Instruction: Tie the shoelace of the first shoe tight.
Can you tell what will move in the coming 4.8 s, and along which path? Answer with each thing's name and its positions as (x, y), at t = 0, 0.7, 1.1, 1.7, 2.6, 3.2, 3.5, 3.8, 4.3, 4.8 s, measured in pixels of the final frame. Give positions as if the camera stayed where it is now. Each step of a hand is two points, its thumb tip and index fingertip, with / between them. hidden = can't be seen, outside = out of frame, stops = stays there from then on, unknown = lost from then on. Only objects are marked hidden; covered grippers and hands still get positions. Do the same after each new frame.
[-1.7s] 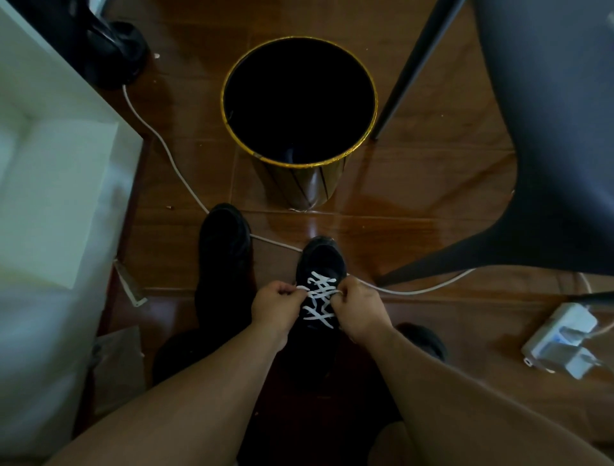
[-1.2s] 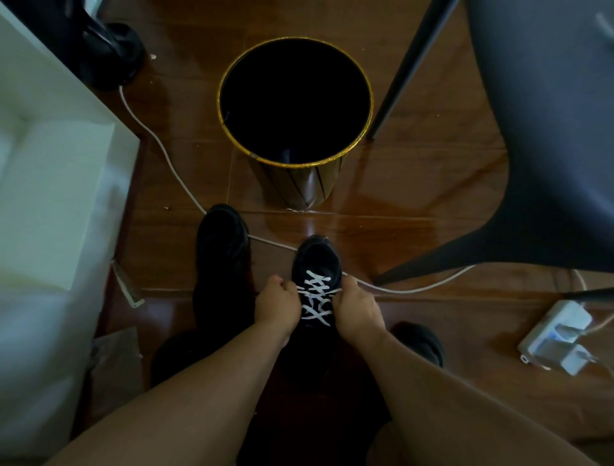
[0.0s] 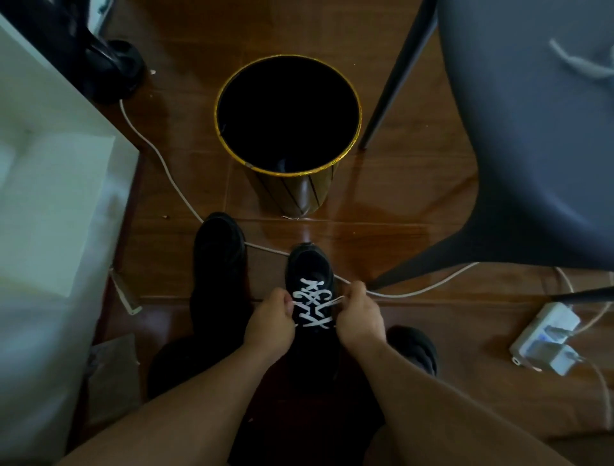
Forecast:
black sneaker with white laces: (312, 312) (310, 305) (307, 304) (309, 304) (302, 299) (304, 301) stops
white shoelace: (314, 304) (310, 297) (307, 294) (310, 294) (303, 289) (304, 292) stops
left hand: (287, 301)/(289, 307) (292, 292)/(293, 299) (288, 288)/(287, 293) (288, 293)/(290, 295) (292, 307)/(290, 308) (293, 301)/(294, 300) (277, 291)/(273, 296) (286, 297)/(288, 305) (267, 296)/(272, 301) (304, 296)/(297, 302)
right hand: (346, 302)/(344, 297) (330, 298)/(326, 298) (333, 290)/(333, 294) (330, 298)/(324, 303) (330, 300)/(327, 295) (317, 298)/(318, 301) (338, 297)/(336, 294) (328, 297)/(325, 297) (340, 292)/(337, 296) (325, 295)/(326, 299)

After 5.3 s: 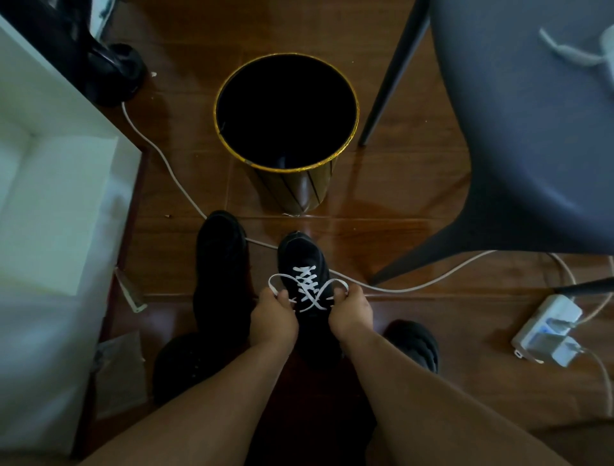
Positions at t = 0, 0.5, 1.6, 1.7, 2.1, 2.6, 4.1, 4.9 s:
left hand: (280, 288)/(280, 296) (286, 304)/(280, 317) (275, 277)/(276, 286) (288, 303)/(288, 324) (304, 300)/(290, 285) (300, 299)/(291, 286) (303, 282)/(301, 299) (278, 293)/(285, 293)
right hand: (339, 287)/(341, 292) (348, 306)/(350, 308) (338, 286)/(342, 292) (326, 309)/(335, 317) (312, 303)/(318, 301) (315, 303)/(318, 303) (311, 286)/(311, 287) (320, 262)/(309, 284)

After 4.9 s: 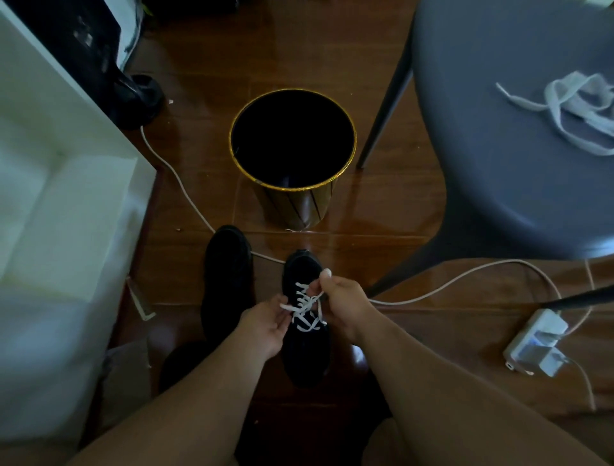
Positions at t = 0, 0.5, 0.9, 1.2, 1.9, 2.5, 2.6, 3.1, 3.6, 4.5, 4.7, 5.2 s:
white shoelace: (306, 306) (309, 310) (308, 309) (306, 305) (306, 302) (305, 302) (307, 300) (308, 298) (307, 304) (303, 289) stops
left hand: (281, 302)/(287, 301) (269, 279)/(273, 277) (293, 326)/(303, 289) (291, 313)/(285, 289) (296, 316)/(285, 293) (273, 308)/(277, 294) (292, 298)/(290, 274) (319, 298)/(317, 295) (297, 313)/(288, 307) (296, 285)/(291, 285) (304, 301)/(307, 301) (301, 298)/(297, 298)
right hand: (320, 273)/(309, 292) (349, 299)/(343, 306) (358, 291)/(346, 298) (320, 324)/(326, 315) (315, 323)/(318, 274) (341, 311)/(343, 324) (335, 301)/(338, 316) (313, 307)/(304, 309) (321, 298)/(306, 300) (305, 293)/(301, 301) (305, 297)/(306, 292) (308, 293)/(295, 282)

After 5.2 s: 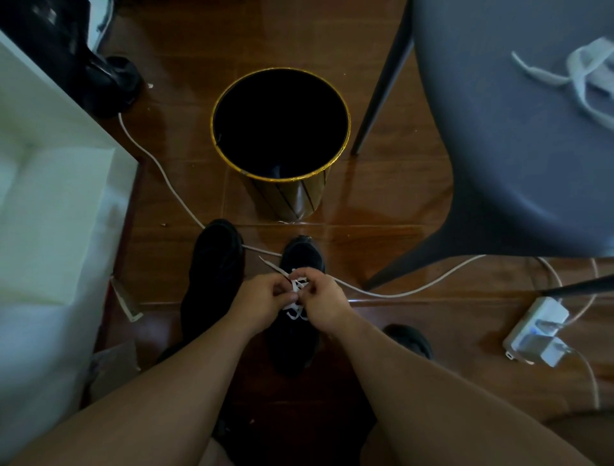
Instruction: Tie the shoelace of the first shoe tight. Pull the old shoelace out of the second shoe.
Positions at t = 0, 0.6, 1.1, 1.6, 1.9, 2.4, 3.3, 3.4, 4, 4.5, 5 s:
black sneaker with white laces: (296, 309) (296, 309) (296, 309) (296, 309) (296, 309) (299, 309) (273, 301) (273, 288) hidden hidden hidden
white shoelace: (297, 293) (299, 295) (299, 301) (297, 305) (299, 307) (298, 280) stops
black sneaker with black laces: (213, 276) (213, 276) (213, 276) (213, 276) (213, 276) (213, 276) (203, 290) (208, 294) (151, 359) hidden hidden
left hand: (296, 295)/(291, 295) (296, 294)/(293, 292) (268, 291)/(267, 293) (259, 302)/(262, 308) (263, 308)/(265, 309) (285, 311)/(298, 321) (194, 323)/(176, 313) (210, 327)/(195, 323) (163, 299)/(162, 298) unknown
right hand: (303, 290)/(289, 279) (297, 301)/(298, 284) (323, 319)/(317, 308) (321, 317)/(324, 318) (325, 322)/(329, 324) (300, 339)/(303, 318) (295, 299)/(301, 270) (284, 304)/(283, 279) (195, 255)/(212, 252) unknown

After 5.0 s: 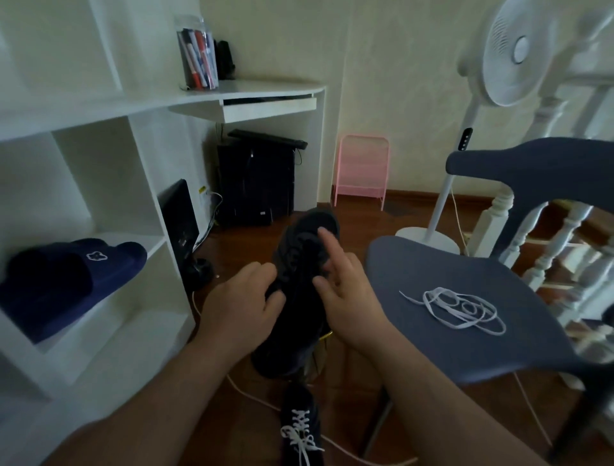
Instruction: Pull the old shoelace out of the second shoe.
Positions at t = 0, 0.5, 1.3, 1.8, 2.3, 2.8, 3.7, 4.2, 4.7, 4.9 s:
black sneaker with black laces: (296, 296) (302, 315) (281, 317) (276, 346) (279, 344) (287, 316) (290, 314) (291, 313) (290, 350) (290, 358)
black shoelace: (298, 259) (306, 279) (283, 279) (310, 299) (288, 302) (280, 279) (275, 277) (299, 264) (292, 295) (293, 297)
left hand: (278, 286)/(265, 294) (280, 293)/(266, 305) (263, 290)/(251, 302) (262, 300)/(248, 313) (262, 300)/(247, 312) (275, 280)/(275, 289) (249, 293)/(238, 324) (260, 280)/(255, 292) (282, 294)/(275, 298) (290, 301)/(281, 306)
right hand: (317, 277)/(314, 234) (324, 290)/(322, 292) (290, 309)/(298, 285) (332, 260)/(331, 289) (301, 313)/(316, 332) (307, 291)/(314, 303) (321, 287)/(327, 303) (336, 282)/(344, 307) (299, 308)/(296, 295) (296, 310)/(298, 294)

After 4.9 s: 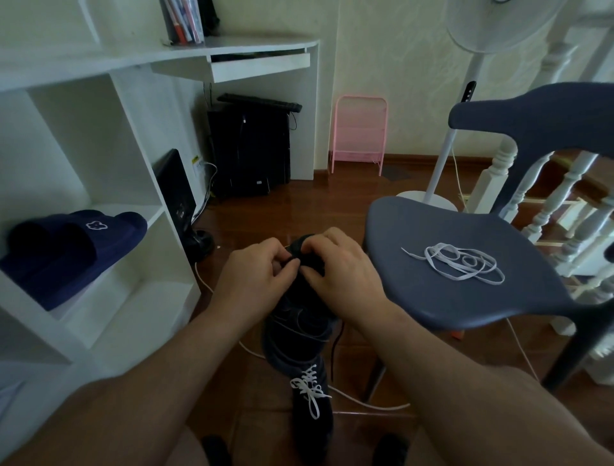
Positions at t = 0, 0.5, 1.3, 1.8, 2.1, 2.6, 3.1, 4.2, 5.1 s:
black sneaker with black laces: (300, 307) (298, 294) (296, 299) (286, 281) (291, 290) (306, 282) (303, 302) (310, 269) (322, 261)
black shoelace: (299, 253) (338, 248) (327, 261) (343, 250) (290, 242) (290, 237) (280, 251) (269, 241) (246, 236)
left hand: (297, 257)/(288, 262) (278, 248)/(272, 255) (282, 249)/(275, 255) (255, 238)/(250, 248) (274, 246)/(266, 254) (279, 261)/(293, 243) (284, 249)/(283, 262) (254, 228)/(269, 259) (208, 225)/(179, 247)
right hand: (303, 266)/(304, 250) (373, 242)/(375, 251) (324, 250)/(333, 260) (356, 240)/(363, 232) (305, 256)/(317, 276) (319, 244)/(325, 261) (308, 259)/(312, 273) (335, 238)/(338, 247) (356, 229)/(354, 237)

